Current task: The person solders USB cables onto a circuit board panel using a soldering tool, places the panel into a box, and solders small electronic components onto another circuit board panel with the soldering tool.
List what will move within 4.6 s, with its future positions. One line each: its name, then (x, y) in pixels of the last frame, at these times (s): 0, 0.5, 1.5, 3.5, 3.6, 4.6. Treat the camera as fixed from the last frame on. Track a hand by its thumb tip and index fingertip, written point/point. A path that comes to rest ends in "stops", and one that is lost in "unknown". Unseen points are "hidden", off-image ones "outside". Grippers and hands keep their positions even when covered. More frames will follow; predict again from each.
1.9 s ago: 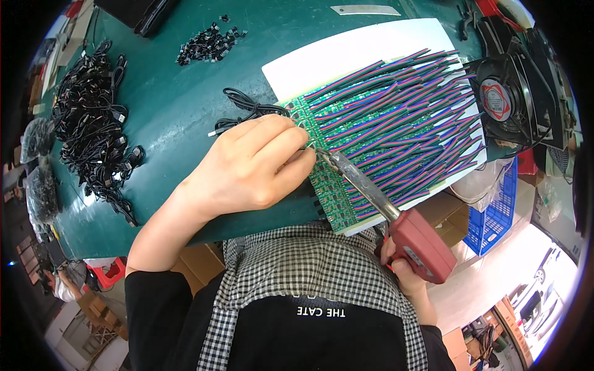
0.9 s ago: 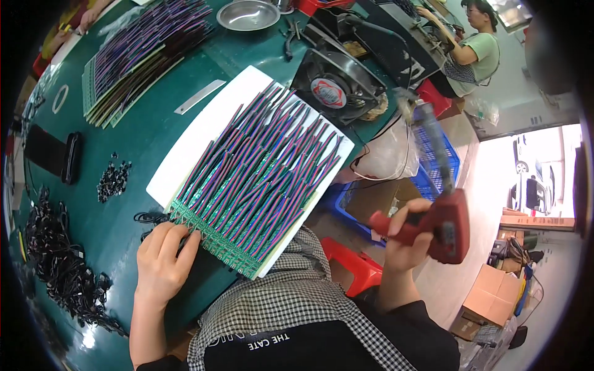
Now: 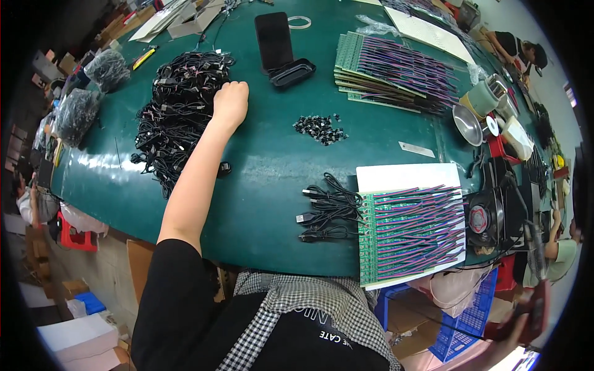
red soldering gun: (536, 297) (488, 293) (423, 264) (403, 314) (400, 313) (411, 309)
black bundled USB cable: hidden (258, 127) (379, 289) (358, 241) stops
left hand: (236, 96)/(239, 90) (261, 119)/(274, 115) (380, 286)/(380, 281) (357, 237)/(358, 234) stops
right hand: (506, 308)/(513, 292) (475, 309)/(482, 295) (388, 285)/(403, 265) (377, 329)/(388, 310) (371, 331)/(383, 311) (391, 328)/(393, 300)

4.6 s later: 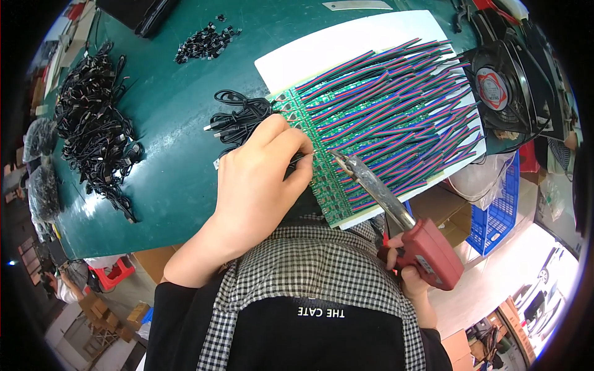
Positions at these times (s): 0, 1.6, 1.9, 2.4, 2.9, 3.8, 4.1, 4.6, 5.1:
red soldering gun: (421, 239) (421, 238) (412, 240) (442, 250) (532, 186) (530, 268) (471, 210) (403, 200) (398, 195)
black bundled USB cable: hidden hidden hidden hidden hidden hidden (310, 212) (340, 225) (346, 225)
left hand: (299, 158)/(299, 153) (305, 164)/(303, 157) (305, 164)/(305, 157) (305, 164)/(303, 159) (305, 180)/(302, 172) (119, 59)/(124, 58) (335, 219)/(334, 213) (352, 231)/(349, 224) (357, 229)/(352, 221)
right hand: (394, 275)/(396, 225) (402, 274)/(397, 235) (387, 269)/(397, 233) (409, 276)/(414, 231) (521, 196)/(523, 181) (523, 258)/(526, 242) (388, 237)/(430, 201) (371, 221)/(426, 187) (362, 222)/(430, 184)

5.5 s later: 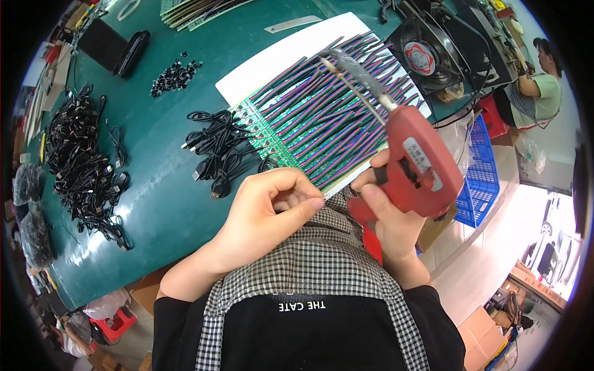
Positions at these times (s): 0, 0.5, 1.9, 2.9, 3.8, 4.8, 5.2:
red soldering gun: (410, 139) (380, 150) (388, 211) (397, 207) (386, 219) (418, 190) (421, 193)
black bundled USB cable: (290, 197) (302, 199) (268, 173) (258, 174) hidden (255, 189) (255, 189)
black bundled USB cable: (117, 146) (117, 146) (117, 146) (117, 146) (117, 146) (121, 143) (213, 155)
left hand: (319, 203)/(314, 204) (323, 201)/(322, 200) (269, 162)/(266, 161) (272, 164)/(269, 159) unknown
right hand: (362, 190)/(383, 149) (334, 197)/(365, 136) (365, 248)/(371, 207) (383, 241)/(377, 203) (360, 251)/(367, 218) (406, 221)/(406, 191) (401, 226)/(401, 190)

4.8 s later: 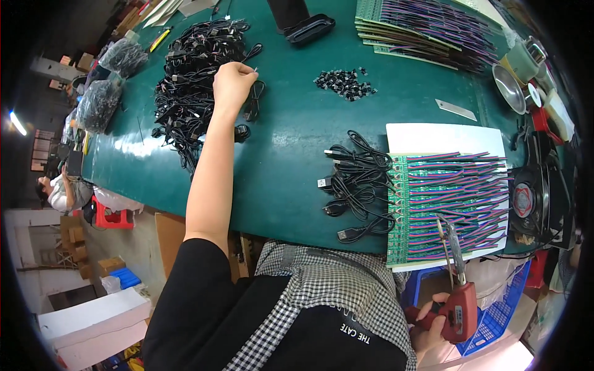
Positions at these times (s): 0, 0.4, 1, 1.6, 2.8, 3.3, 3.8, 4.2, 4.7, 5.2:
red soldering gun: (461, 299) (463, 303) (442, 311) (427, 310) (438, 309) (451, 308) (445, 310) (435, 310) (427, 311) (459, 306)
black bundled USB cable: (253, 97) (359, 181) hidden hidden hidden (392, 227) (388, 230) hidden hidden hidden
left hand: (253, 72)/(246, 73) (345, 161)/(347, 156) (371, 238)/(391, 226) (370, 240)/(393, 224) (384, 227)/(394, 223) (390, 227)/(394, 222) (388, 228)/(392, 224) (389, 228)/(390, 225) (391, 228)/(387, 225) (391, 223)/(392, 215)
right hand: (440, 317)/(451, 294) (437, 319)/(451, 292) (417, 332)/(427, 299) (396, 328)/(416, 299) (410, 325)/(428, 296) (426, 334)/(442, 298) (423, 330)/(431, 297) (410, 333)/(424, 296) (396, 326)/(415, 301) (439, 320)/(442, 299)

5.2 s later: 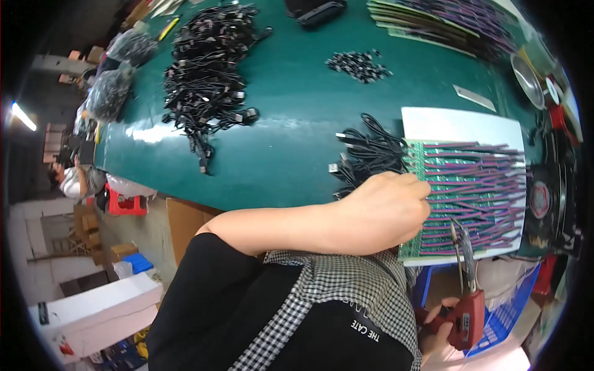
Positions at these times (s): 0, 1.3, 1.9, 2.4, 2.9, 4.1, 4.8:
red soldering gun: (469, 308) (473, 305) (471, 306) (456, 314) (444, 312) (452, 314) (437, 314)
black bundled USB cable: hidden (335, 86) (374, 155) (387, 233) (389, 229) (385, 228) hidden
black bundled USB cable: hidden (281, 138) (292, 113) stops
left hand: (406, 215)/(407, 206) (334, 89)/(339, 83) (385, 135)/(389, 136) (403, 231)/(409, 229) (399, 225)/(399, 223) (399, 223)/(404, 219) (399, 228)/(405, 223)
right hand: (447, 321)/(452, 299) (451, 324)/(464, 295) (447, 325)/(461, 294) (433, 336)/(445, 300) (418, 333)/(432, 296) (424, 338)/(437, 300) (402, 330)/(425, 303)

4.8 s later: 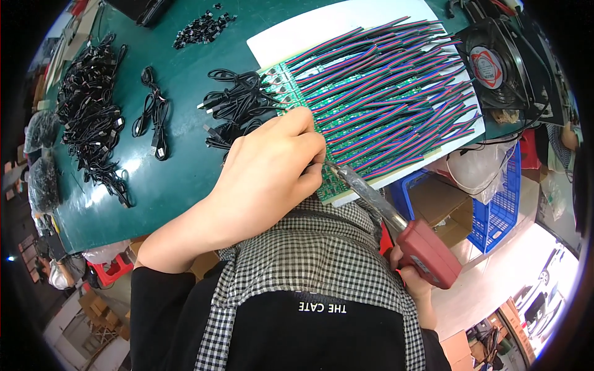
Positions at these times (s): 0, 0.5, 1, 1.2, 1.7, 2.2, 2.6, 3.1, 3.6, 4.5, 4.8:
red soldering gun: (419, 238) (445, 234) (420, 241) (424, 242) (420, 239) (451, 235) (458, 229) (454, 226) (453, 222) (421, 195) (435, 233)
black bundled USB cable: (143, 120) (143, 120) (143, 120) (143, 120) (143, 120) (143, 120) (143, 120) (134, 102) (285, 176) (314, 214) (295, 188)
left hand: (306, 168)/(308, 159) (312, 167)/(310, 160) (312, 166)/(312, 159) (311, 165)/(311, 158) (311, 164)/(311, 159) (318, 167)/(312, 159) (238, 104)/(234, 86) (136, 96)/(141, 83) (281, 182)/(282, 155) (340, 222)/(341, 213) (308, 180)/(305, 174)
right hand: (384, 271)/(400, 230) (428, 267)/(418, 232) (394, 274)/(402, 239) (389, 273)/(399, 237) (392, 272)/(398, 241) (430, 273)/(424, 232) (438, 262)/(436, 223) (436, 262)/(433, 220) (413, 251)/(417, 216) (366, 230)/(387, 198) (397, 267)/(412, 221)

